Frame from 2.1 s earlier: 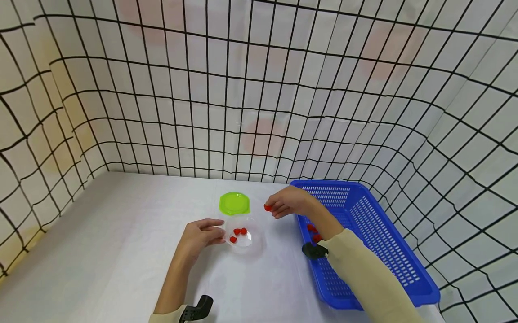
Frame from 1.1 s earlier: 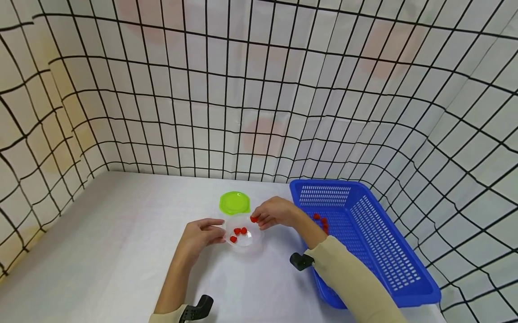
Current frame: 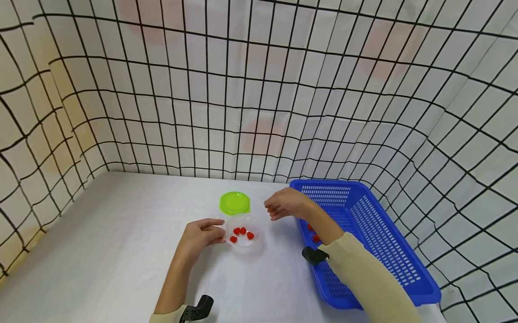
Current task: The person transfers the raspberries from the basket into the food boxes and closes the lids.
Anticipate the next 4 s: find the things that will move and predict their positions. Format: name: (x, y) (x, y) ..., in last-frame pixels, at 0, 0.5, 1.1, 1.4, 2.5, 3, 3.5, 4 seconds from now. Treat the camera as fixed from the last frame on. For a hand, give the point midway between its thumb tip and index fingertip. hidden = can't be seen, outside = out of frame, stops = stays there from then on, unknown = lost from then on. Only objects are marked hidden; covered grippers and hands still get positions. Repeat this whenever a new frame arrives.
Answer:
red raspberry: hidden hidden (338, 253) (338, 253) (338, 253) (337, 254) (338, 254) (336, 240)
right hand: (267, 206) (296, 201) (316, 212) (325, 224) (341, 244) (339, 250) (339, 249) (339, 236)

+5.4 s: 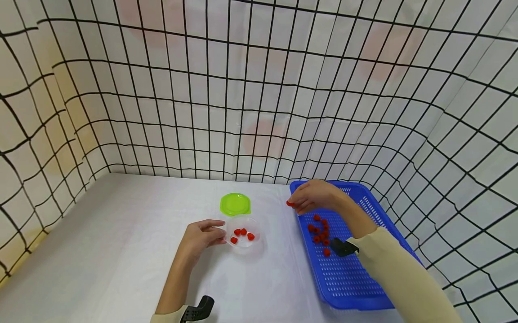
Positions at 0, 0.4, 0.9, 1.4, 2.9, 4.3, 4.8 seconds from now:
red raspberry: (290, 204) (270, 212) (257, 222) (254, 227) (250, 245) stops
right hand: (292, 202) (273, 210) (259, 219) (255, 224) (260, 221) (322, 208) (331, 219)

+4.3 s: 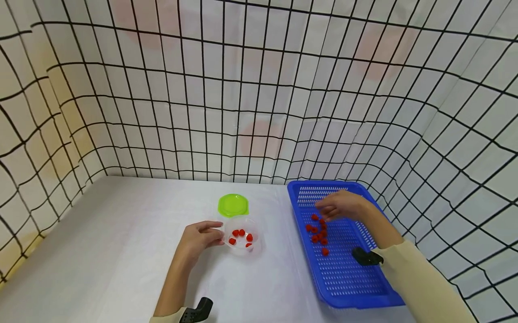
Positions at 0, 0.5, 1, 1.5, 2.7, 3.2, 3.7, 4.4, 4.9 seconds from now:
red raspberry: (324, 227) (324, 227) (324, 227) (324, 227) (324, 227) (325, 216) (310, 203) (278, 200) (258, 213)
right hand: (319, 207) (329, 219) (331, 224) (330, 223) (329, 224) (326, 213) (313, 199) (281, 198) (260, 210)

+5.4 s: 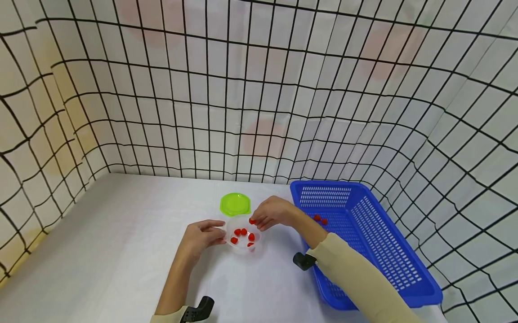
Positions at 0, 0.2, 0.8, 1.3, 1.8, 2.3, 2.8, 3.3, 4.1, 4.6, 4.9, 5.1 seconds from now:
red raspberry: (253, 221) (252, 221) (252, 220) (250, 231) stops
right hand: (255, 218) (255, 218) (255, 218) (256, 217) (259, 211) (281, 192) (312, 192) (327, 202) (332, 215) (330, 217) stops

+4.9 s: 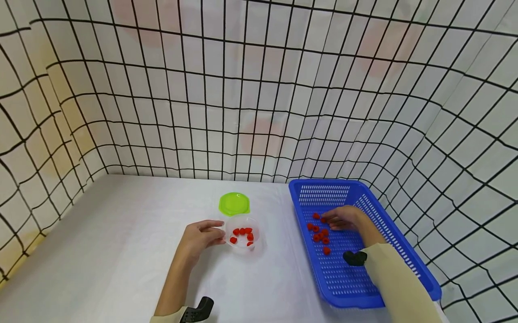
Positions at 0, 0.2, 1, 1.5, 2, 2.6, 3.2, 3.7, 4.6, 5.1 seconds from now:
red raspberry: (324, 220) (324, 220) (324, 220) (325, 219) (326, 218) (325, 204) (296, 192) (273, 198) (240, 218) (235, 223)
right hand: (328, 217) (326, 218) (326, 220) (327, 217) (328, 216) (325, 201) (298, 191) (275, 196) (244, 216) (239, 221)

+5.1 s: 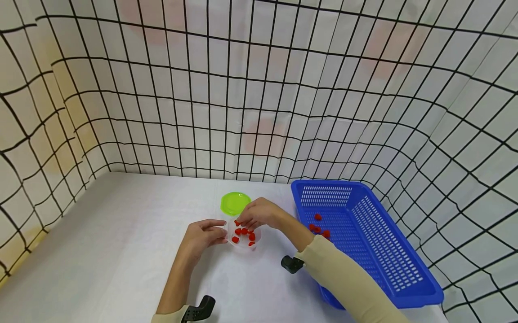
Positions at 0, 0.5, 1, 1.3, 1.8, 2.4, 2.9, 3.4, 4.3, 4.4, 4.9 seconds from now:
red raspberry: (237, 223) (236, 224) (235, 234) stops
right hand: (241, 221) (241, 221) (241, 221) (245, 214) (268, 195) (310, 193) (324, 207) (329, 212) (325, 214) (324, 214) (320, 217)

